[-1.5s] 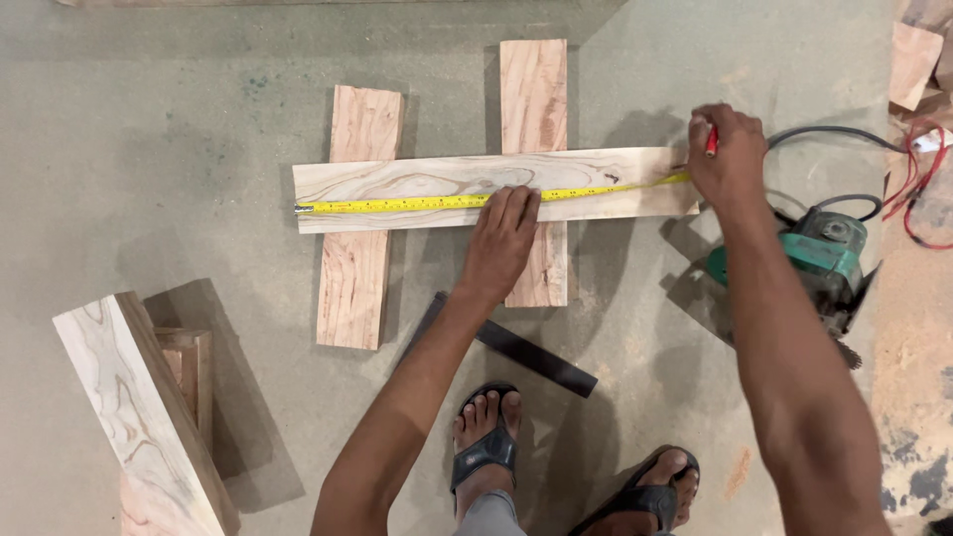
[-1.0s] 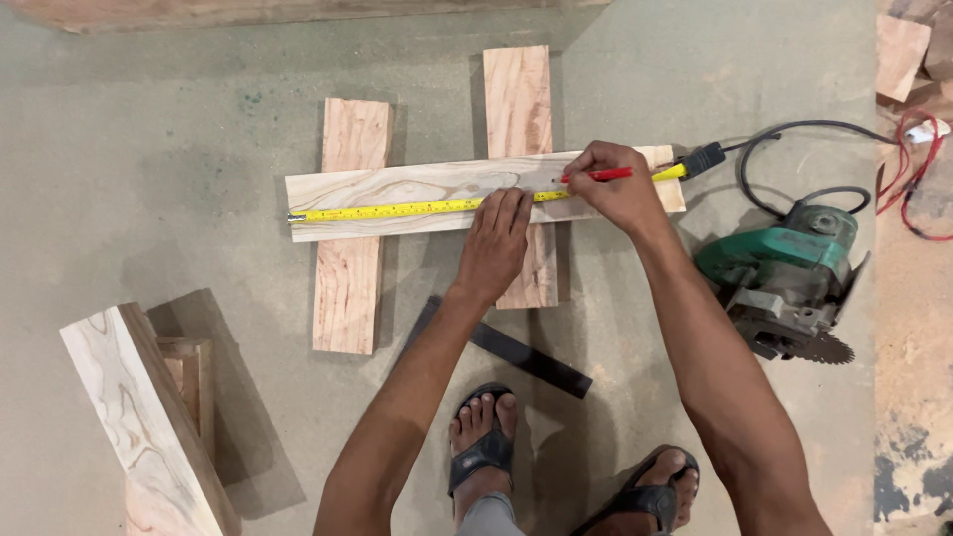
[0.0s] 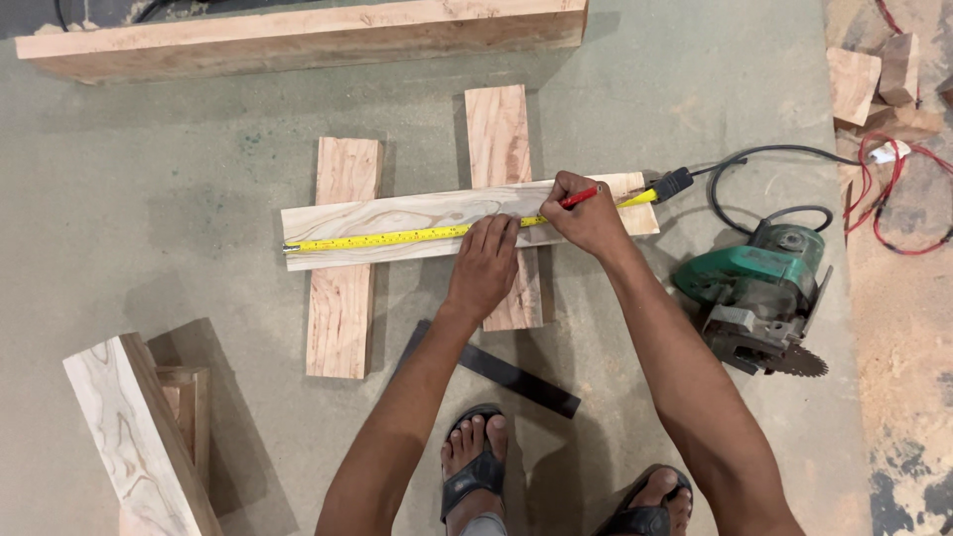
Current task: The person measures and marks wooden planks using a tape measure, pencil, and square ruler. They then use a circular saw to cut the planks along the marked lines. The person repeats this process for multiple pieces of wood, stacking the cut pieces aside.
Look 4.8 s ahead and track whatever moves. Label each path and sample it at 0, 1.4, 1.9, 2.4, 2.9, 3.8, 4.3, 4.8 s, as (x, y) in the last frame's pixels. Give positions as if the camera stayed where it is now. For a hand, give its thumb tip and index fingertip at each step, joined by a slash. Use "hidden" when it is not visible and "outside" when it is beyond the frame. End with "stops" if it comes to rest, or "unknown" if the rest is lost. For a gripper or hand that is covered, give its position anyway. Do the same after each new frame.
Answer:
yellow tape measure: (672, 185) (672, 185) (672, 185) (674, 200) (677, 212) (588, 352) stops
red pencil: (579, 197) (577, 198) (578, 198) (648, 158) (675, 180) (599, 319) (541, 296) (606, 274)
black square ruler: (491, 368) (491, 368) (491, 368) (491, 368) (491, 368) (468, 381) (505, 229) (518, 232)
left hand: (514, 251)/(515, 218) (512, 252)/(512, 215) (513, 252)/(513, 216) (516, 248)/(513, 218) (514, 238)/(521, 224) (412, 380)/(389, 362) (470, 195)/(461, 159) (482, 197)/(467, 167)
right hand: (549, 204)/(559, 207) (547, 204)/(556, 208) (549, 206)/(558, 210) (632, 147)/(630, 139) (657, 192)/(680, 203) (597, 319)/(600, 310) (526, 287)/(529, 273) (603, 267)/(597, 243)

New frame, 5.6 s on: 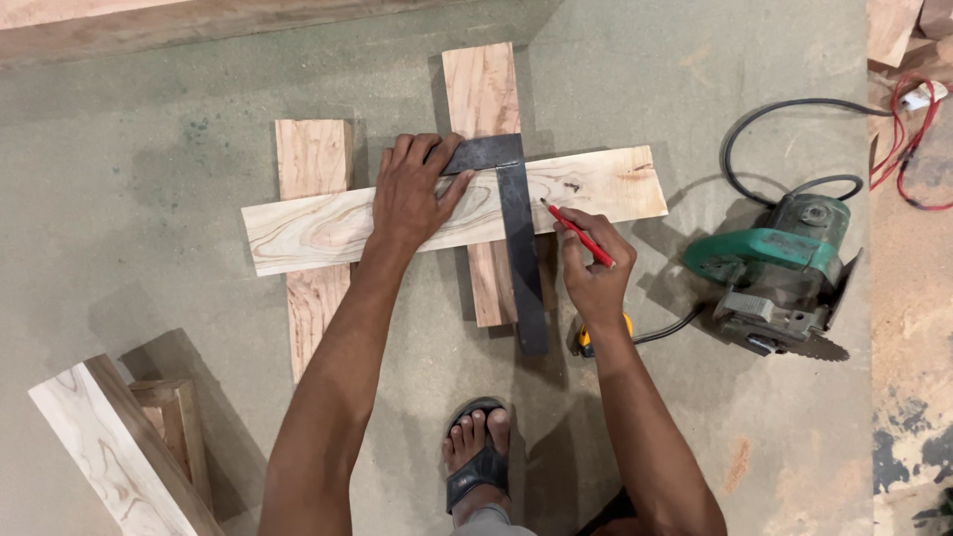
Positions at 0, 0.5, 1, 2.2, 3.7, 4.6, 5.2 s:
pale plank with swirling grain: (456, 213) (456, 213) (456, 213) (456, 213) (456, 213) (433, 166) (454, 111)
red pencil: (579, 234) (571, 228) (558, 207) (562, 227) (459, 286) (428, 243) (428, 243)
black square ruler: (515, 210) (515, 206) (518, 212) (524, 222) (434, 333) (460, 348) (460, 348)
green circular saw: (776, 274) (776, 274) (776, 274) (776, 274) (776, 274) (776, 274) (776, 234)
left hand: (469, 175)/(456, 140) (469, 170)/(456, 133) (477, 176)/(459, 133) (484, 170)/(467, 128) (416, 307)/(387, 291) (426, 193)/(400, 109) (440, 121)/(444, 64)
right hand: (571, 231)/(564, 211) (563, 226)/(555, 204) (553, 206)/(545, 179) (557, 222)/(549, 193) (449, 283)/(448, 257) (691, 164)/(701, 125) (770, 194)/(782, 173)

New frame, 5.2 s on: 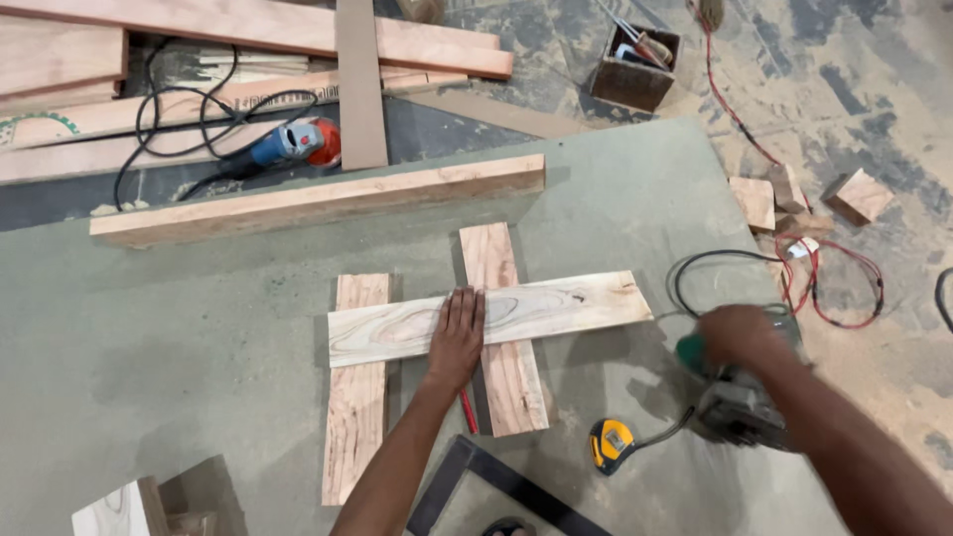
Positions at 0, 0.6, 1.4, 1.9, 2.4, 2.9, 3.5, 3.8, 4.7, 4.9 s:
pale plank with swirling grain: (488, 316) (487, 333) (463, 334) (469, 329) (468, 332) (465, 335) stops
green circular saw: (740, 380) (721, 372) (605, 373) (606, 362) (603, 364) (600, 362) (598, 362) stops
left hand: (473, 333)/(477, 293) (467, 348)/(480, 301) (478, 351)/(495, 304) (483, 350)/(497, 299) (482, 349)/(498, 300) (483, 354)/(497, 302) (482, 356)/(497, 303) stops
right hand: (723, 359)/(724, 344) (732, 332)/(730, 334) (623, 297)/(627, 323) (618, 283)/(627, 311) (618, 287)/(624, 313) (619, 288)/(627, 315) stops

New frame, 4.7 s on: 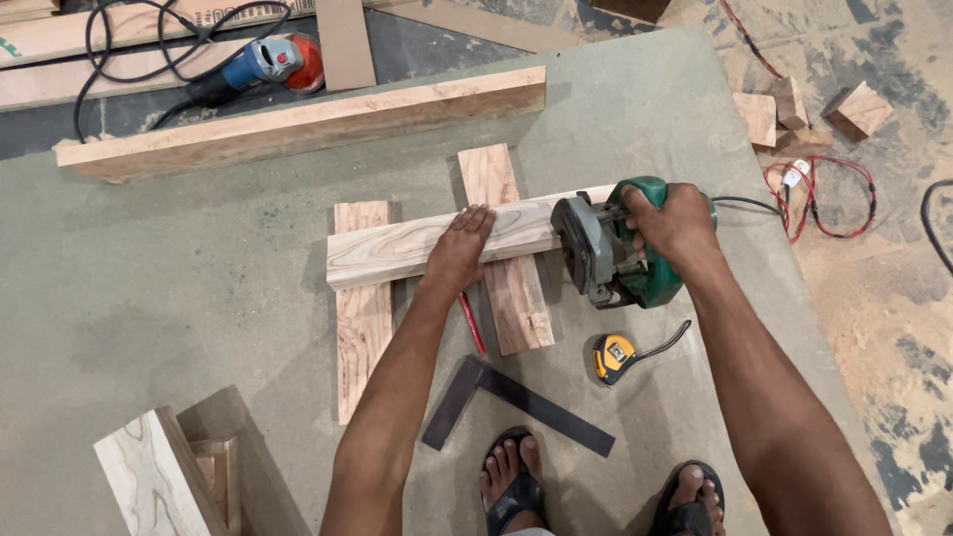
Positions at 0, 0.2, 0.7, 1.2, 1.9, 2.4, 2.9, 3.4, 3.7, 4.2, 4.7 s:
pale plank with swirling grain: (462, 240) (462, 241) (460, 240) (462, 242) (460, 248) (458, 250) (456, 250) (453, 251) stops
right hand: (625, 192)/(636, 225) (625, 193)/(635, 224) (623, 191)/(634, 223) (620, 192)/(631, 224) (615, 192)/(625, 224) (614, 191)/(625, 221) (612, 191)/(624, 218) (609, 188)/(622, 218) (610, 187)/(621, 213) (607, 183)/(617, 212) (603, 182)/(617, 212)

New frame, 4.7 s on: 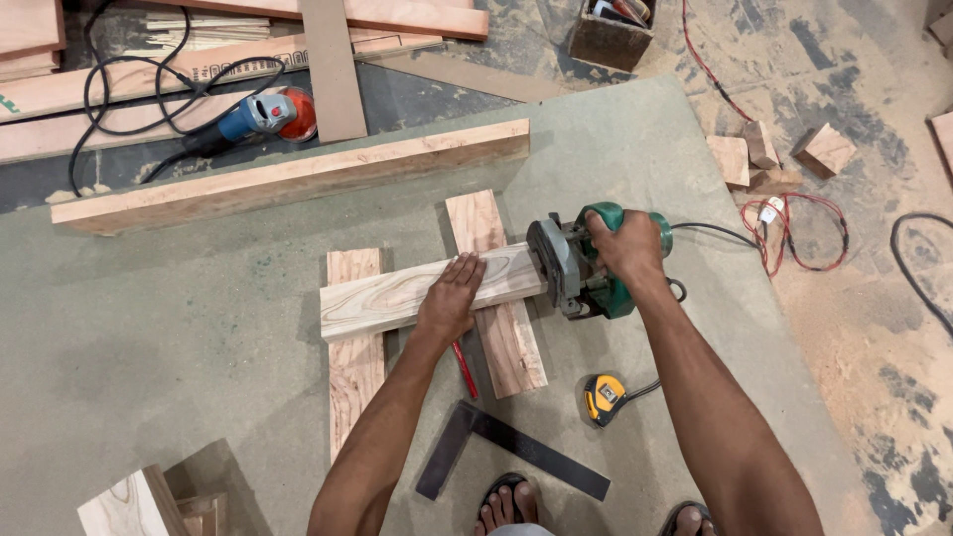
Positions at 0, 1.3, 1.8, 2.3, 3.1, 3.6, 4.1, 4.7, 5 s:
green circular saw: (593, 264) (585, 261) (585, 259) (575, 248) (665, 188) (671, 165) (673, 161) (655, 196) (655, 196)
short wood offcut: hidden hidden hidden hidden (582, 260) (582, 260) (582, 260) (584, 241) (653, 298)
left hand: (463, 314)/(482, 260) (463, 316)/(480, 264) (464, 316)/(480, 267) (458, 313)/(482, 270) (472, 331)/(479, 269) (555, 305)/(544, 254) (561, 291)/(551, 246) (545, 268)/(565, 215) (604, 305)/(651, 256)
right hand: (588, 216)/(602, 243) (582, 214)/(594, 239) (582, 212)/(593, 238) (581, 202)/(591, 230) (676, 126)/(671, 153) (666, 105)/(676, 126) (713, 115)/(715, 128) (722, 222)/(727, 218) (666, 344)/(668, 313)

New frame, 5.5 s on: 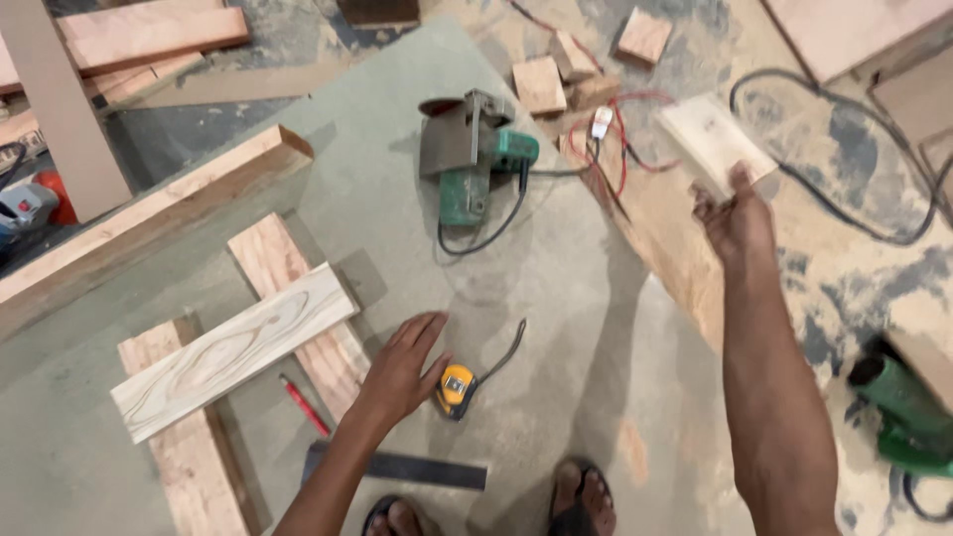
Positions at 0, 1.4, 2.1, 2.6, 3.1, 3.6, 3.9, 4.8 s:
pale plank with swirling grain: (235, 353) (241, 339) outside outside stops
yellow tape measure: (456, 389) (456, 389) (456, 389) (456, 389) (456, 389) (456, 389) (456, 389) (495, 366)
long wooden plank: (141, 235) (141, 235) (141, 235) (141, 235) (243, 208) (267, 266) (322, 326) (316, 365)
left hand: (449, 354)/(444, 311) (285, 338)/(222, 305) outside (241, 355)/(194, 351) (247, 346)/(206, 340) (200, 377)/(149, 388) (263, 389)/(224, 376) (317, 383)/(292, 315)
right hand: (745, 169)/(718, 166) (346, 292)/(304, 227) (293, 338)/(267, 306) (275, 231)/(256, 189) (250, 185)/(267, 153) (250, 249)/(301, 226) (305, 279)/(349, 256) (526, 385)/(495, 351)

